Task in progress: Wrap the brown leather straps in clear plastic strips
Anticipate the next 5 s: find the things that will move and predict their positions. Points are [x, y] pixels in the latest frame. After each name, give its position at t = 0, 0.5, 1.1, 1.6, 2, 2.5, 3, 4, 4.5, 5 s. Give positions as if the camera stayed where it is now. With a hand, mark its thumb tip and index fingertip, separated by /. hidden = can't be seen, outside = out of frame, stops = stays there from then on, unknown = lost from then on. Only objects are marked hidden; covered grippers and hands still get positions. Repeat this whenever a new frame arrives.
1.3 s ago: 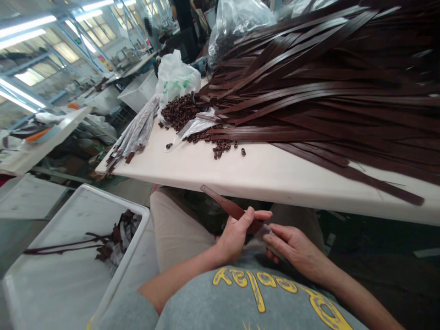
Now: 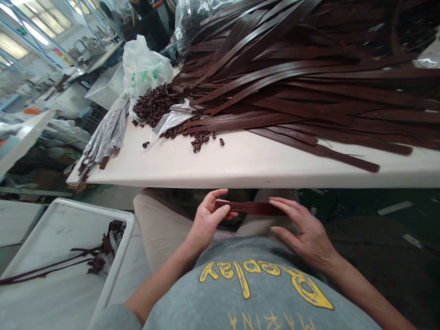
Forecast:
brown leather strap: [268, 209] [244, 207] [242, 207] [242, 209] [246, 211] [276, 205] [292, 196] [257, 204] [247, 207] [239, 210]
small brown strap loop: [222, 142] [222, 142] [222, 142] [222, 142] [222, 142] [222, 142] [225, 145] [235, 198] [232, 201] [232, 206]
left hand: [231, 205]/[226, 192] [224, 203]/[222, 188] [233, 201]/[225, 187] [235, 202]/[227, 187] [238, 211]/[241, 203] [232, 169]/[237, 170] [226, 139]/[229, 133] [240, 207]/[239, 191] [231, 204]/[233, 199] [233, 209]/[234, 204]
right hand: [272, 223]/[270, 202] [242, 210]/[238, 206] [238, 209]/[235, 203] [238, 208]/[235, 202] [245, 211]/[242, 211] [263, 199]/[256, 200] [275, 189]/[270, 190] [243, 199]/[240, 205] [243, 209]/[243, 206] [240, 215]/[247, 222]

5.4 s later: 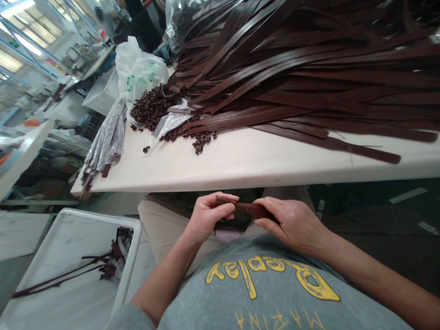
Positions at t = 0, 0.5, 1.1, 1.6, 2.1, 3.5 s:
brown leather strap: [260, 211] [246, 216] [248, 217] [387, 100] [362, 211] [309, 229]
clear plastic sleeve: hidden hidden hidden [277, 202] [305, 221] hidden
small brown strap loop: [236, 204] [252, 219] [250, 218] hidden hidden hidden
left hand: [236, 206]/[238, 199] [254, 225]/[252, 212] [252, 226]/[252, 215] [293, 223]/[285, 203] [283, 233]/[282, 226] [234, 221]/[230, 224]
right hand: [254, 216]/[254, 210] [257, 223]/[260, 230] [257, 224]/[265, 231] unknown

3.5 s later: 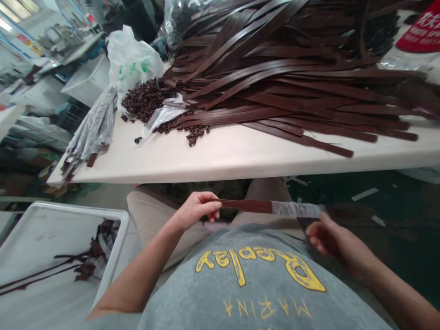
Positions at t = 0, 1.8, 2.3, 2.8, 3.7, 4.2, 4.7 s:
brown leather strap: [285, 209] [242, 199] [257, 191] [275, 183] [248, 187] [240, 188] [232, 189]
small brown strap loop: hidden hidden hidden [208, 128] [225, 183] [225, 185] [230, 189]
left hand: [223, 205]/[219, 209] [236, 202]/[237, 200] [208, 129]/[207, 130] [209, 125]/[209, 120] [228, 190]/[226, 179] [224, 187]/[222, 184] [229, 194]/[228, 188]

